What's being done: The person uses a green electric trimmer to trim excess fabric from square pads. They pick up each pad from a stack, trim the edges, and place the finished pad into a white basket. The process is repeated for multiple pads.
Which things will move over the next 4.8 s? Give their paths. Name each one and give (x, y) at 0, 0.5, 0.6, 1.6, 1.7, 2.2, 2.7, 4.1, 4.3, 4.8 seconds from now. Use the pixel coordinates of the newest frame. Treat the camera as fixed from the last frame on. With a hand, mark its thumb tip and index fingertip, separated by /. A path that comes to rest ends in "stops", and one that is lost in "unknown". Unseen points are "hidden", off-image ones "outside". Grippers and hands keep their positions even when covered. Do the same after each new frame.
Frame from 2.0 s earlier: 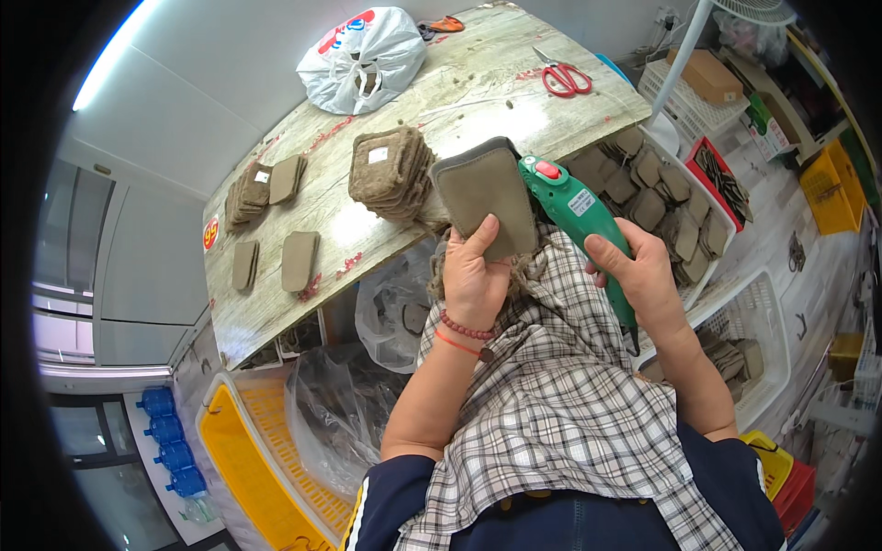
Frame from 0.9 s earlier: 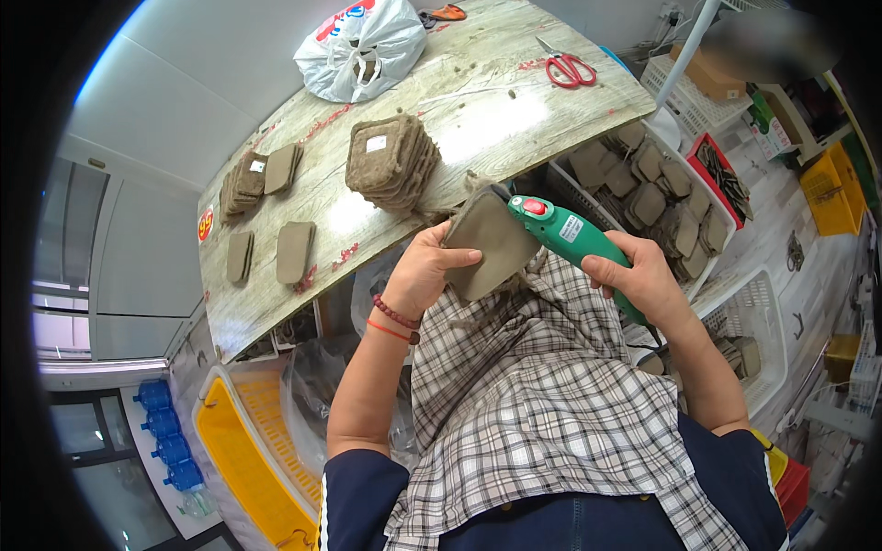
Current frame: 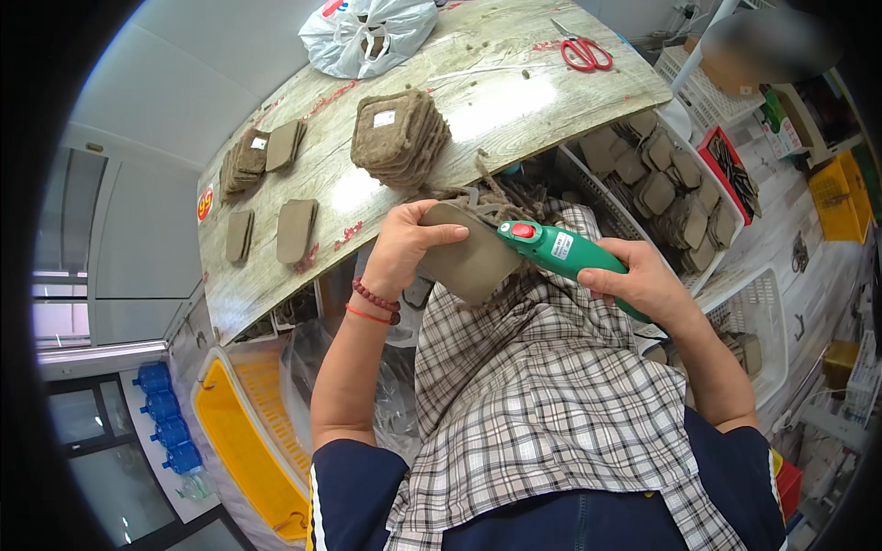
green electric trimmer: (568, 253) (525, 251) (513, 246) (581, 238) (577, 230) (569, 212) (580, 205) (585, 234) (586, 239) (570, 252)
brown fabric pad: (469, 252) (457, 284) (436, 279) (290, 231) stops
brown fabric pad: (390, 127) (390, 127) (390, 127) (374, 102) (344, 103) (422, 132) (466, 150) (495, 242) (470, 239) (447, 245)
left hand: (463, 231)/(463, 217) (460, 263)/(462, 246) (418, 250)/(418, 234) (369, 132)/(366, 119) (345, 134)/(346, 118) (426, 142)/(414, 131) (474, 165)/(465, 145) (486, 252)/(496, 213) (455, 235)/(457, 209) (438, 229)/(437, 213)
right hand: (581, 277)/(580, 274) (538, 272)/(542, 272) (532, 267)/(536, 268) (591, 258)/(589, 259) (585, 254)/(584, 252) (576, 242)/(573, 237) (586, 234)/(584, 235) (597, 262)/(597, 260) (600, 263)/(599, 266) (583, 275)/(581, 272)

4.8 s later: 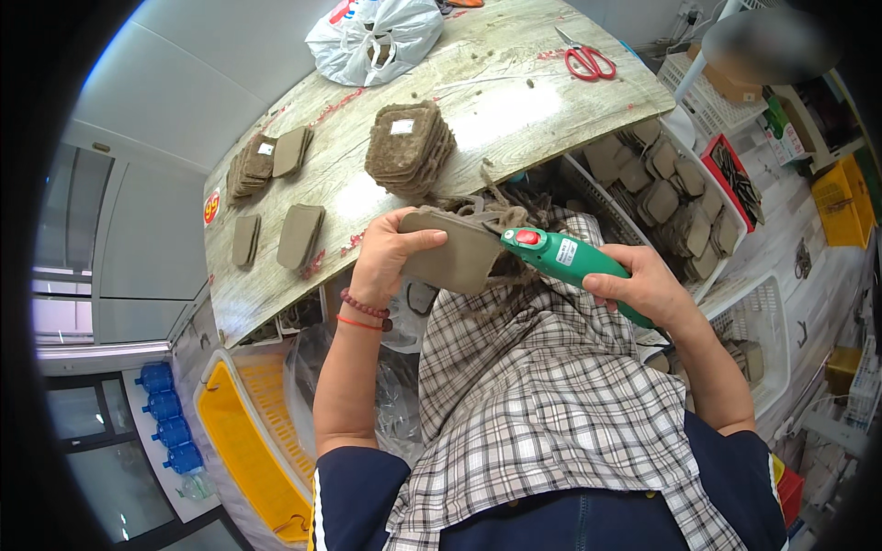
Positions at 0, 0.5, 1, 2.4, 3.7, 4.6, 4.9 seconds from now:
green electric trimmer: (572, 259) (543, 259) (555, 234) (577, 218) (619, 227) (585, 237) (578, 249)
brown fabric pad: (452, 252) (470, 281) (292, 238) stops
brown fabric pad: (405, 135) (405, 135) (405, 135) (435, 132) (497, 199) (484, 247) (452, 240)
left hand: (443, 236)/(443, 221) (471, 269)/(472, 248) (278, 240)/(265, 236) (435, 144)/(419, 131) (484, 213)/(486, 177) (472, 252)/(484, 221) (441, 218)/(433, 208)
right hand: (584, 282)/(583, 279) (556, 283)/(559, 279) (568, 256)/(568, 258) (584, 247)/(582, 239) (633, 257)/(627, 251) (597, 261)/(596, 262) (590, 270)/(587, 269)

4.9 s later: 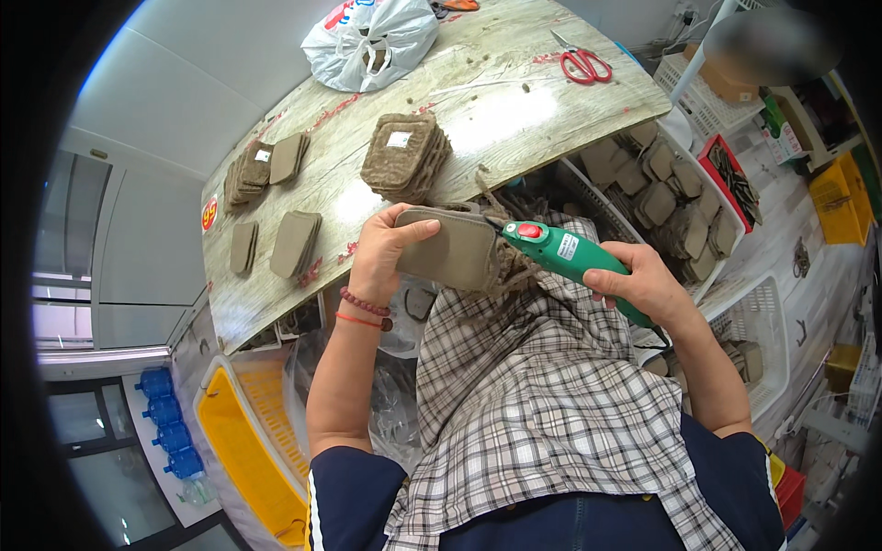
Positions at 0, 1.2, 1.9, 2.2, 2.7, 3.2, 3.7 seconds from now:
green electric trimmer: (573, 255) (534, 242) (576, 244) (564, 227) (579, 227) (593, 211) (615, 220)
brown fabric pad: (448, 248) (289, 230) (289, 240) stops
brown fabric pad: (398, 147) (398, 147) (398, 129) (364, 141) (447, 139) (492, 165) (497, 198)
left hand: (436, 225)/(429, 216) (286, 232)/(280, 225) (387, 155)/(383, 137) (369, 153)/(356, 140) (450, 157)/(434, 143) (499, 186)/(485, 163) (487, 212)/(485, 185)
right hand: (585, 276)/(583, 274) (545, 262)/(549, 267) (588, 267)/(585, 269) (575, 254)/(572, 253) (587, 255)/(584, 260) (600, 239)/(596, 247) (628, 251)/(623, 254)

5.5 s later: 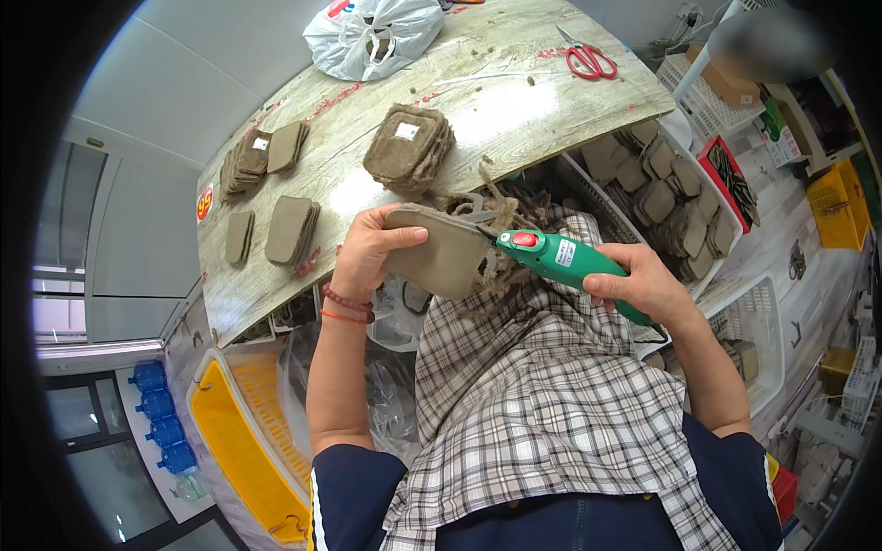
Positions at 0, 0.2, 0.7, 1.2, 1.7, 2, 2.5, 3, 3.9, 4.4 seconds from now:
green electric trimmer: (569, 260) (570, 263) (573, 263) (565, 263) (547, 253) (552, 227) (592, 240) (590, 243) (586, 221) (601, 203)
brown fabric pad: (440, 252) (435, 253) (431, 250) (451, 257) (470, 277) (391, 224) (282, 233) stops
brown fabric pad: (404, 141) (404, 141) (404, 141) (404, 141) (404, 141) (404, 141) (404, 141) (410, 130) (465, 136) (507, 167)
left hand: (424, 231)/(427, 214) (423, 234)/(427, 217) (418, 231)/(422, 214) (442, 238)/(446, 222) (474, 257)/(478, 241) (370, 212)/(370, 200) (305, 194)/(282, 185) (404, 156)/(400, 131) (463, 152)/(447, 134) (507, 184)/(495, 162)
right hand: (585, 283)/(581, 281) (585, 285)/(582, 282) (585, 284)/(582, 283) (578, 287)/(576, 282) (561, 274)/(561, 273) (563, 245)/(563, 248) (602, 256)/(597, 259) (602, 262)/(596, 265) (592, 249)/(588, 246) (606, 230)/(601, 233)

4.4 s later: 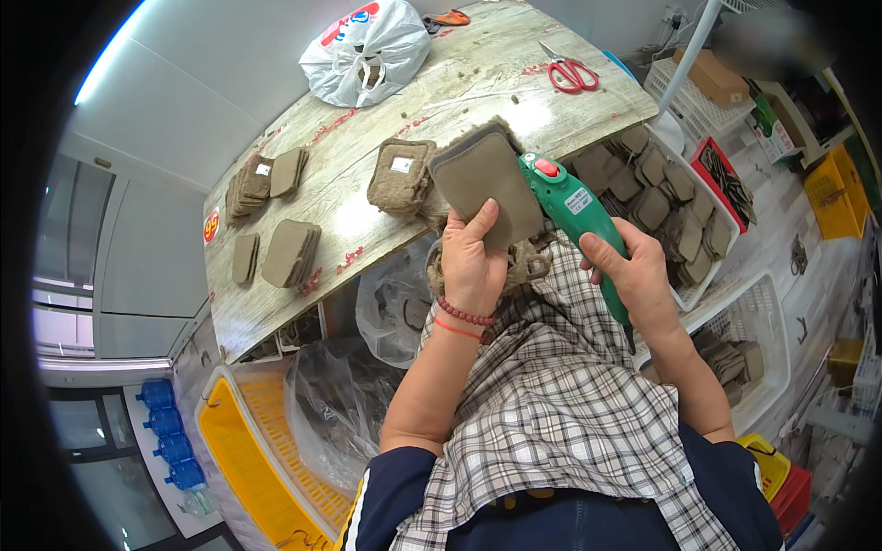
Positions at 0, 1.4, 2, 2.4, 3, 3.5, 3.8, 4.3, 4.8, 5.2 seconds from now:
green electric trimmer: (579, 214) (569, 250) (552, 269) (545, 270) (548, 248) (540, 263) (528, 253) (562, 271) (543, 261) (562, 258)
brown fabric pad: (487, 186) (472, 262) (444, 273) (463, 281) (460, 270) (462, 280) (476, 285) (451, 264) (464, 270) (440, 263)
left hand: (490, 202)/(479, 181) (460, 261)/(463, 234) (439, 255)/(435, 241) (462, 269)/(464, 238) (451, 261)/(449, 207) (457, 256)/(457, 245) (478, 263)/(478, 252) (439, 239)/(436, 233) (455, 245)/(454, 236) (426, 239)/(427, 230)
right hand: (584, 239)/(582, 242) (582, 270)/(584, 278) (563, 289)/(565, 284) (557, 292)/(559, 285) (559, 265)/(557, 269) (552, 285)/(554, 278) (544, 278)/(544, 274) (575, 297)/(576, 277) (554, 289)/(559, 275) (574, 280)/(576, 269)

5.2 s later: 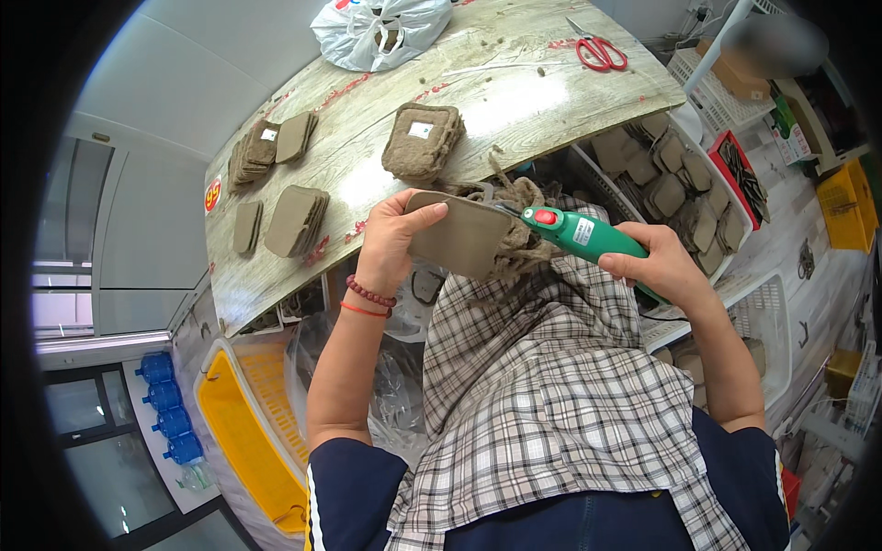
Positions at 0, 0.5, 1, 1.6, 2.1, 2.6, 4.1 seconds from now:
green electric trimmer: (587, 237) (565, 232) (570, 230) (568, 227) (604, 198) (613, 211) (584, 210)
brown fabric pad: (459, 234) (466, 237) (436, 201) (451, 201) (281, 208) (278, 215) (278, 215)
brown fabric pad: (420, 138) (420, 138) (420, 138) (420, 138) (420, 138) (420, 138) (456, 134)
left hand: (444, 208)/(444, 199) (455, 209)/(454, 204) (405, 206)/(407, 192) (423, 205)/(417, 202) (265, 220)/(260, 219) (385, 163)/(351, 141) (459, 151)/(458, 135)
right hand: (600, 260)/(599, 249) (578, 257)/(583, 249) (579, 252)/(579, 254) (578, 250)/(581, 259) (612, 218)/(609, 225) (621, 229)/(619, 239) (592, 236)/(589, 242)

